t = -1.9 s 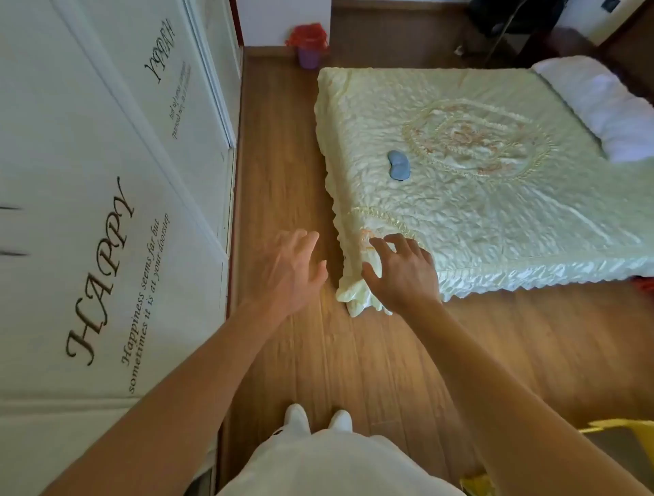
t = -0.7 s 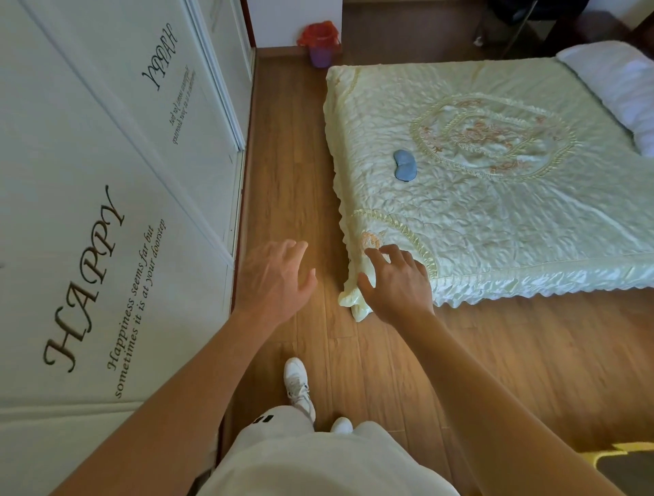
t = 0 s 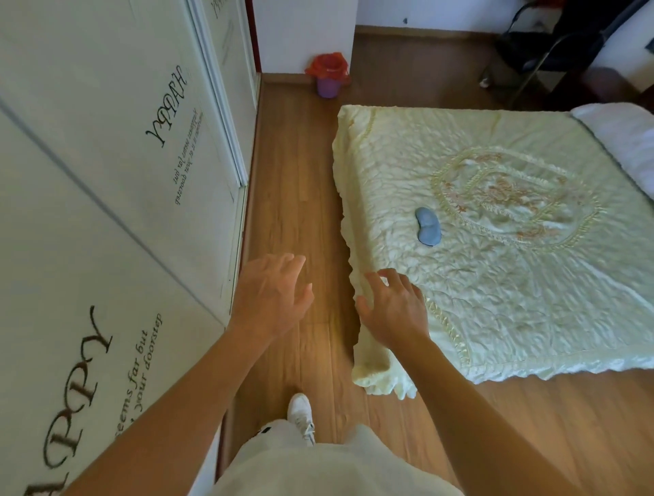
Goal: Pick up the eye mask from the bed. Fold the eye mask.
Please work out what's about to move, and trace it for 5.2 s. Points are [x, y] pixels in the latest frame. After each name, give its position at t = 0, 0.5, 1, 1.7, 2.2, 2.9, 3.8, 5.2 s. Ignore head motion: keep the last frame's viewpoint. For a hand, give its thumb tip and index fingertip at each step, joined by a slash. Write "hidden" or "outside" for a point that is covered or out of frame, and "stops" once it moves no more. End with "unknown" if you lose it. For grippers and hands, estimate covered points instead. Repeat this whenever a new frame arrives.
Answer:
blue eye mask with black lining: [428, 226] [428, 226] [428, 226] [428, 226] [428, 226] [430, 231] [497, 173] [517, 126]
left hand: [310, 285]/[299, 261] [323, 205]/[316, 192] [395, 143]/[391, 137] [446, 155]/[453, 153] [428, 197]/[442, 200] [421, 221]/[431, 224] [494, 168]/[494, 172] [528, 108]/[526, 129]
right hand: [359, 296]/[366, 279] [356, 226]/[363, 216] [412, 163]/[419, 159] [463, 177]/[475, 182] [439, 213]/[453, 217] [420, 241]/[435, 241] [504, 170]/[505, 173] [529, 142]/[522, 123]

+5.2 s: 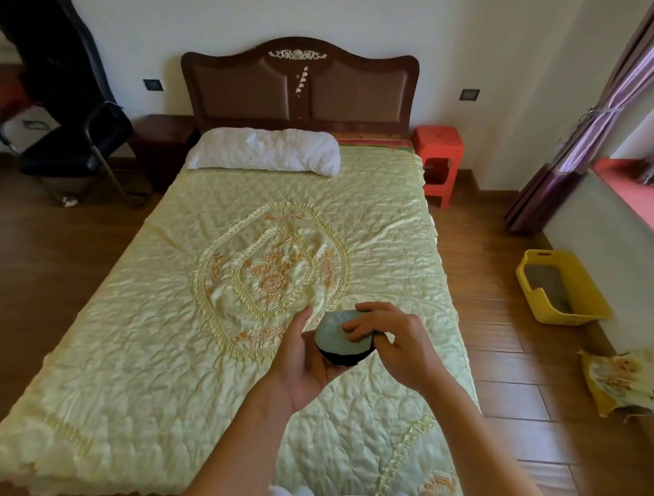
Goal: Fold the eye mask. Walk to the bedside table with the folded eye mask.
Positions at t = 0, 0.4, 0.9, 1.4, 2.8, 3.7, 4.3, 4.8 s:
blue eye mask with black lining: [343, 336] [339, 328] [326, 346] [281, 376] outside outside outside outside
left hand: [320, 311]/[353, 328] [343, 328]/[342, 320] [329, 344]/[329, 336] [285, 372]/[285, 367] outside outside outside outside
right hand: [381, 338]/[354, 337] [380, 305]/[377, 291] [355, 338]/[344, 338] [308, 360]/[299, 361] outside outside outside outside

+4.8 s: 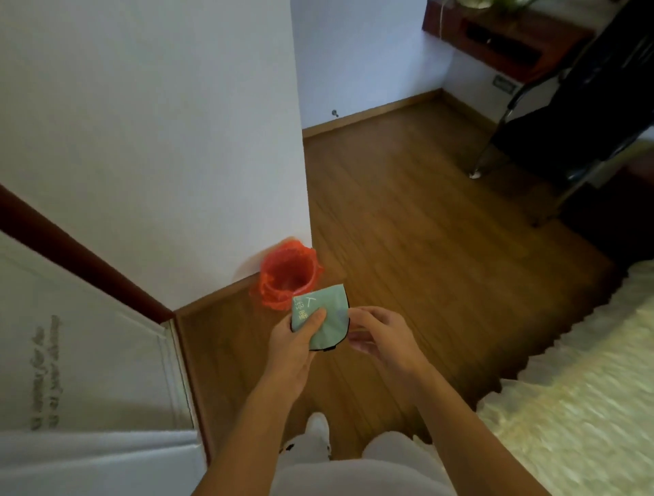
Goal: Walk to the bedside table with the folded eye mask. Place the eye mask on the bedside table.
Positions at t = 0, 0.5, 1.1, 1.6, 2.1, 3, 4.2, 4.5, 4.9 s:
blue eye mask with black lining: [321, 317] [431, 255] [610, 205] outside outside outside outside outside outside
left hand: [323, 313]/[317, 306] [437, 254]/[432, 251] [619, 202]/[611, 201] outside outside outside outside outside outside
right hand: [348, 309]/[344, 314] [455, 256]/[448, 262] [635, 208]/[618, 216] outside outside outside outside outside outside

